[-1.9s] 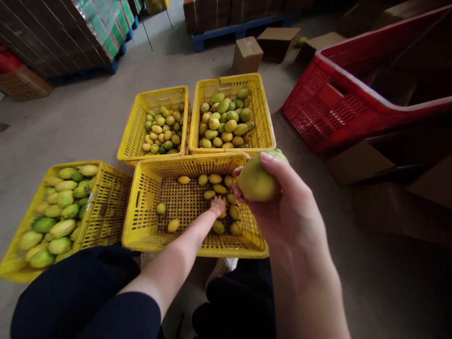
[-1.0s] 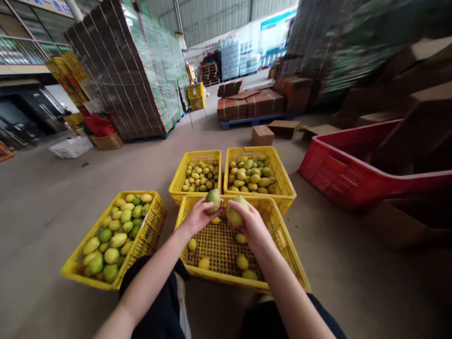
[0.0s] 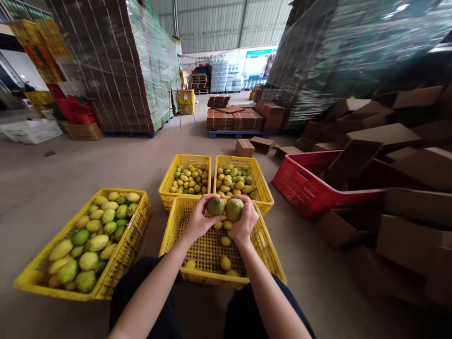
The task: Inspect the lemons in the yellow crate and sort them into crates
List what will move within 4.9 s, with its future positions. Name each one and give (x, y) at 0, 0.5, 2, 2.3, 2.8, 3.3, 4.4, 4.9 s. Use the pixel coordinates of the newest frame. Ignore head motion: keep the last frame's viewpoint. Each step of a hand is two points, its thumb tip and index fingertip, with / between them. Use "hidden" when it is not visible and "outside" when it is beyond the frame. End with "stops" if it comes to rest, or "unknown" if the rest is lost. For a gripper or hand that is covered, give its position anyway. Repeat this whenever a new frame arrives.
large pale yellow-green lemon: (234, 209) (230, 209) (213, 206) (212, 208) (214, 204) (216, 208) stops
green lemon: (215, 206) (213, 202) (200, 204) (200, 206) (195, 202) (196, 204) stops
left hand: (226, 218)/(219, 198) (221, 214)/(216, 195) (197, 192)/(205, 204) (197, 195)/(201, 202) (190, 195)/(197, 195) (192, 194)/(200, 196) (189, 196)/(193, 196) (189, 196)/(194, 198)
right hand: (248, 204)/(232, 199) (238, 209)/(227, 201) (216, 194)/(208, 202) (210, 197)/(206, 203) (212, 194)/(210, 198) (216, 196)/(210, 199) (218, 202)/(213, 203) (217, 204)/(215, 204)

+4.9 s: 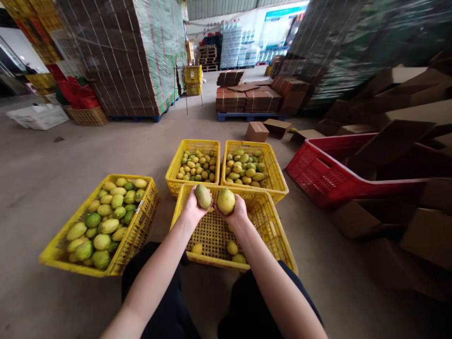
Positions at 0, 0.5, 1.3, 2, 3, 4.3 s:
large pale yellow-green lemon: (226, 201) (225, 200) (223, 200) (226, 200) (226, 197) (225, 189)
green lemon: (203, 196) (203, 197) (200, 196) (197, 195) (202, 192) (201, 178)
left hand: (197, 185)/(203, 187) (199, 184)/(204, 187) (196, 183)/(199, 187) (194, 188)/(197, 186) (196, 184)/(203, 182) (204, 178)/(197, 170)

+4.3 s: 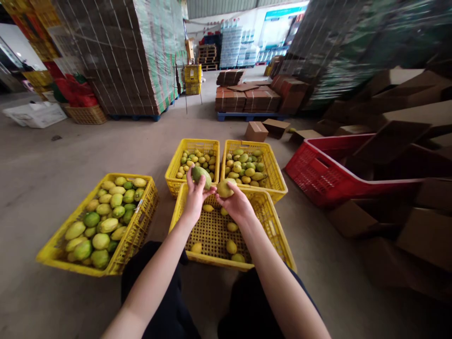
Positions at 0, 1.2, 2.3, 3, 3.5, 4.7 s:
large pale yellow-green lemon: (226, 188) (237, 185) (233, 191) (227, 194) (229, 198) (228, 198)
green lemon: (201, 177) (209, 178) (213, 181) (207, 189) (205, 191) (205, 196)
left hand: (204, 177)/(198, 169) (217, 183)/(209, 174) (209, 180)/(212, 179) (202, 178)/(212, 177) (203, 179)/(211, 178) (203, 180)/(205, 186)
right hand: (227, 183)/(228, 182) (230, 182)/(241, 183) (238, 179)/(233, 183) (230, 181)/(226, 184) (230, 184)/(225, 187) (232, 184)/(229, 188)

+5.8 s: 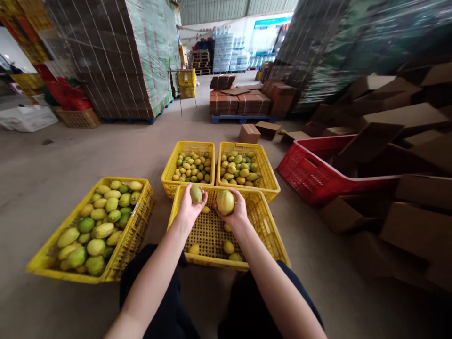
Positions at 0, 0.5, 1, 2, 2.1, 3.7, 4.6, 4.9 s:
green lemon: (196, 194) (196, 197) (209, 203) (201, 198) (201, 198) (201, 185) (200, 188) (196, 191)
left hand: (192, 183)/(195, 185) (194, 187)/(200, 184) (207, 191)/(212, 202) unknown
right hand: (230, 189)/(227, 193) (232, 191)/(228, 192) (231, 194)/(226, 198) (226, 190)/(222, 192) (225, 192)/(220, 192) (219, 192)/(224, 189) (215, 196)/(226, 186) (220, 191)/(222, 190)

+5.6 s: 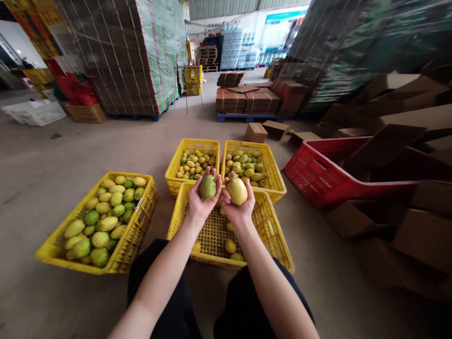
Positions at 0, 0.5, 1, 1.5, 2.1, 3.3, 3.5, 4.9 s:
large pale yellow-green lemon: (237, 190) (239, 191) (247, 195) (271, 200) (231, 228) hidden hidden hidden
green lemon: (208, 186) (214, 189) (217, 209) (201, 187) hidden hidden hidden hidden
yellow-green lemon: (230, 226) (230, 226) (230, 226) (230, 226) (230, 226) (230, 226) (230, 225) (295, 201)
left hand: (203, 177)/(206, 166) (208, 179)/(212, 170) (221, 199)/(229, 202) (186, 188)/(191, 189) (190, 217)/(189, 211) (197, 221)/(194, 217) (198, 223)/(195, 219) (225, 228)/(225, 228)
right hand: (244, 179)/(234, 174) (247, 183)/(244, 178) (255, 190)/(253, 182) (279, 196)/(276, 187) (229, 220)/(224, 217) unknown

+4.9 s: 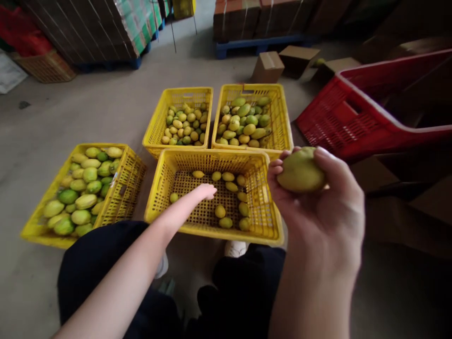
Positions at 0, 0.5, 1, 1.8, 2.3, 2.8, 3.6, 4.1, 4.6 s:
yellow-green lemon: (302, 170) (328, 176) (359, 182) (187, 204) (185, 194) (186, 182) (187, 167) hidden hidden
yellow lemon: (228, 176) (232, 176) (212, 183) (163, 186) (172, 183) (176, 167) (172, 176) (161, 185) (180, 198)
left hand: (214, 195)/(215, 195) (234, 180)/(239, 178) (220, 185)/(216, 181) (138, 170)/(163, 178) (156, 166)/(170, 171) (163, 157)/(176, 157) (157, 156)/(172, 159) (149, 160)/(168, 157) (163, 178)/(173, 179)

